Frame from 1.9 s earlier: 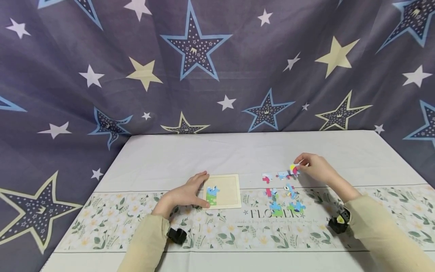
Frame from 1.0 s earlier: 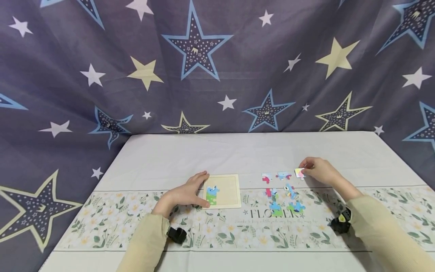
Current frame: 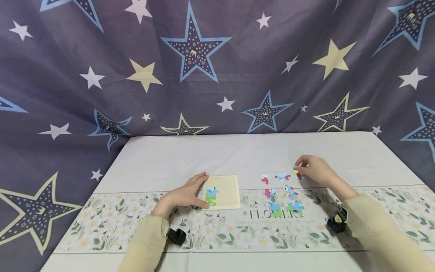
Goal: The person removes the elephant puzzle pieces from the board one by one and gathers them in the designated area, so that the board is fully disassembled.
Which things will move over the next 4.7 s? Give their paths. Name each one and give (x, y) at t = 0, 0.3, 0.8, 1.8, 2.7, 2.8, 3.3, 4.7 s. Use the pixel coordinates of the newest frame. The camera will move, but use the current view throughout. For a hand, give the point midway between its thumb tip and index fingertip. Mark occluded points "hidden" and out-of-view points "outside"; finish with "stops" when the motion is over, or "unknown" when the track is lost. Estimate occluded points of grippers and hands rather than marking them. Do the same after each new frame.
light blue puzzle piece: (212, 192) (212, 192) (212, 192) (212, 192) (211, 191) (211, 192) (212, 191) (222, 187)
right hand: (291, 167) (278, 168) (256, 171) (222, 184) (210, 190) (210, 190) (210, 191) (221, 182)

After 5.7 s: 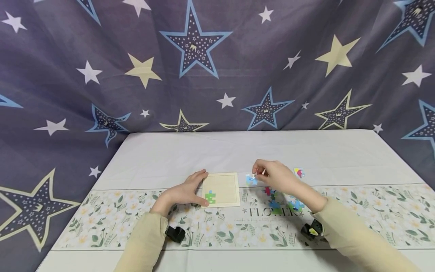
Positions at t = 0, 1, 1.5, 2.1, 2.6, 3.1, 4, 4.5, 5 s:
light blue puzzle piece: (251, 179) (290, 183) (301, 186) (306, 188) stops
right hand: (250, 175) (288, 177) (298, 180) (303, 182) (302, 184) (301, 185) (268, 177) (238, 182) (215, 188)

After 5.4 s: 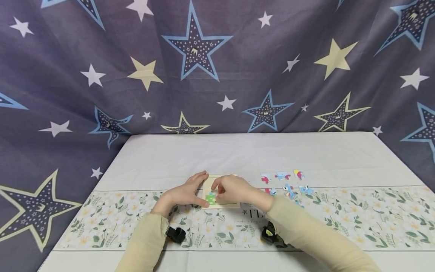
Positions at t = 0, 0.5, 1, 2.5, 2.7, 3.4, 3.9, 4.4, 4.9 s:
green corner puzzle piece: (211, 199) (210, 198) (210, 198) (211, 197) (211, 197) (218, 193) (232, 188) (248, 186) (265, 184)
right hand: (210, 193) (207, 196) (207, 197) (206, 193) (206, 192) (214, 187) (229, 181) (244, 180) (261, 179)

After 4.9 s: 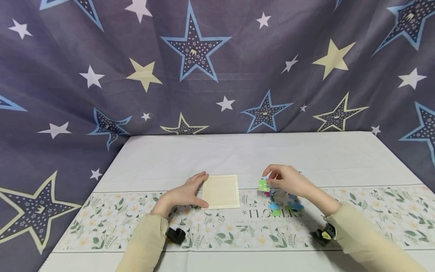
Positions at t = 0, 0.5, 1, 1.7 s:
green corner puzzle piece: (264, 184) (281, 186) (296, 193) hidden
right hand: (260, 179) (277, 179) (292, 184) unknown

